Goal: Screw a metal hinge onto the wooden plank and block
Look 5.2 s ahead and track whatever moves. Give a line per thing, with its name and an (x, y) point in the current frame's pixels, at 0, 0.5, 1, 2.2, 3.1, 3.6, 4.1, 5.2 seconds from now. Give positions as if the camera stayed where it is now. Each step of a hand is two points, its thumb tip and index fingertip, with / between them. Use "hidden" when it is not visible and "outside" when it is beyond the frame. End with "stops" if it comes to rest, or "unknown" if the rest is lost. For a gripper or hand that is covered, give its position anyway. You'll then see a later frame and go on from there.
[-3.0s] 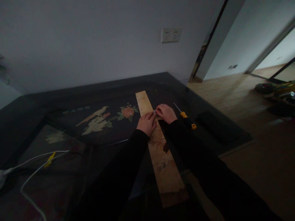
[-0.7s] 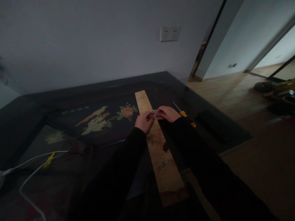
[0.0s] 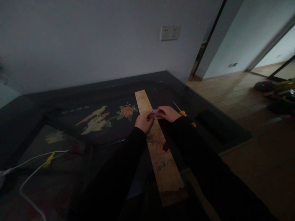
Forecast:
left hand: (152, 118)/(155, 115) (153, 118)/(156, 114) (153, 119)/(156, 114) (153, 119)/(155, 115) (153, 119)/(155, 115) (153, 119)/(155, 115) (152, 116)/(155, 114) (147, 116)/(148, 111)
right hand: (157, 115)/(158, 114) (156, 115)/(157, 115) (156, 117)/(156, 115) (157, 113)/(158, 114) (157, 113)/(157, 113) (157, 112)/(158, 113) (152, 110)/(154, 112) (153, 116)/(153, 115)

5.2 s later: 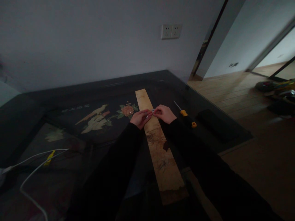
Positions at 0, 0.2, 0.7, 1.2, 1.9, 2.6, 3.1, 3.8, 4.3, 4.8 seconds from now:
left hand: (148, 115)/(148, 110) (148, 114)/(148, 110) (148, 114)/(149, 110) (149, 114)/(150, 110) (148, 114)/(149, 109) (148, 113)/(148, 110) (148, 113)/(149, 109) (147, 113)/(148, 109) (146, 113)/(147, 109) (95, 128)/(95, 125)
right hand: (153, 115)/(154, 114) (154, 115)/(154, 114) (153, 115)/(154, 114) (153, 114)/(154, 114) (153, 114)/(155, 112) (153, 114)/(154, 113) (152, 114)/(155, 113) (153, 111)/(154, 112) (186, 121)/(191, 114) (190, 118)/(189, 112)

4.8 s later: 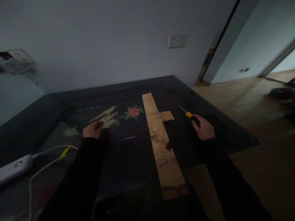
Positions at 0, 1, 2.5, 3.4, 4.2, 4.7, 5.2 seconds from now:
yellow and black screwdriver: (190, 116) (173, 84) (160, 95) (158, 95) (157, 96) stops
left hand: (105, 126)/(105, 124) (102, 130)/(102, 124) (103, 129)/(100, 122) (157, 120)/(157, 114) (157, 122)/(159, 115) stops
right hand: (193, 121)/(193, 115) (176, 74)/(183, 65) (159, 90)/(160, 78) (156, 89)/(155, 80) (153, 88)/(152, 86) (154, 93)/(151, 90) (153, 93)/(150, 89)

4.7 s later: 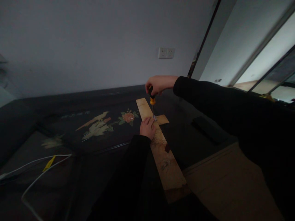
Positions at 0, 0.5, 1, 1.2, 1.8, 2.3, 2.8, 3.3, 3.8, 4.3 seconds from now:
yellow and black screwdriver: (153, 100) (153, 100) (152, 100) (153, 101) (153, 101) (153, 101) (154, 101) (153, 100) (152, 99) (166, 92)
right hand: (151, 97)/(148, 94) (151, 97)/(148, 94) (151, 97)/(147, 94) (150, 99)/(147, 97) (150, 100)/(148, 96) (150, 99)/(148, 97) (151, 100)/(150, 95) (147, 98)/(147, 94) (151, 97)/(148, 94) (169, 90)/(169, 87)

